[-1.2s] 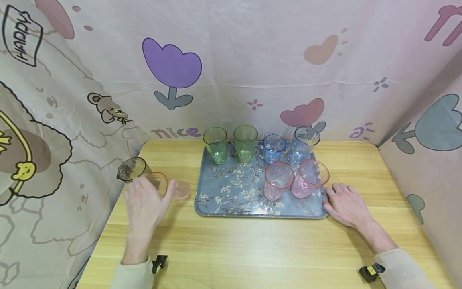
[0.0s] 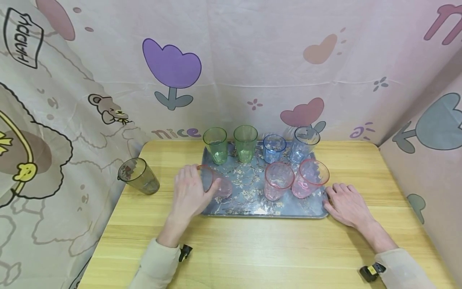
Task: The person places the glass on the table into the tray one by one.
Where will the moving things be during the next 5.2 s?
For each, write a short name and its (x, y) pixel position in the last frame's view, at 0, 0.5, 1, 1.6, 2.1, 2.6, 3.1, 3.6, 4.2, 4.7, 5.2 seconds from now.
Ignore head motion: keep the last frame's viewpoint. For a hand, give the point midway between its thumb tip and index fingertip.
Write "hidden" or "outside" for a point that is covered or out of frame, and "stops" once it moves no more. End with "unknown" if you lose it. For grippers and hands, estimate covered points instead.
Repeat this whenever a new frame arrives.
pink translucent glass: (214, 183) (227, 182) (236, 181) (241, 181) (243, 181) stops
left hand: (203, 176) (219, 174) (231, 174) (238, 176) (240, 177) (244, 180) (248, 180) (250, 180) (242, 172) (204, 165) (155, 159)

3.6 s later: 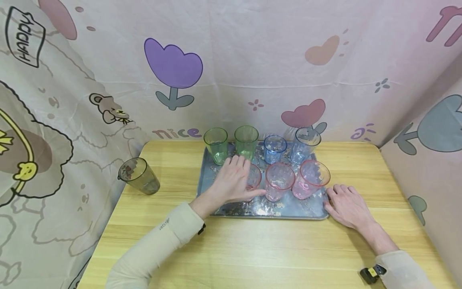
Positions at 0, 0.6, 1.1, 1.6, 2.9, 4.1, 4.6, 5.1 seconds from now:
left hand: (251, 180) (243, 172) (204, 165) (156, 159) (126, 163) (128, 169) stops

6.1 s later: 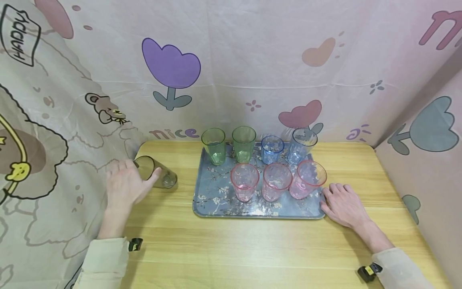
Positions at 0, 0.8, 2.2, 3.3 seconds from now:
dark smoky glass: (155, 173) (177, 178) (211, 182) (215, 181)
left hand: (138, 170) (162, 176) (201, 179) (209, 180)

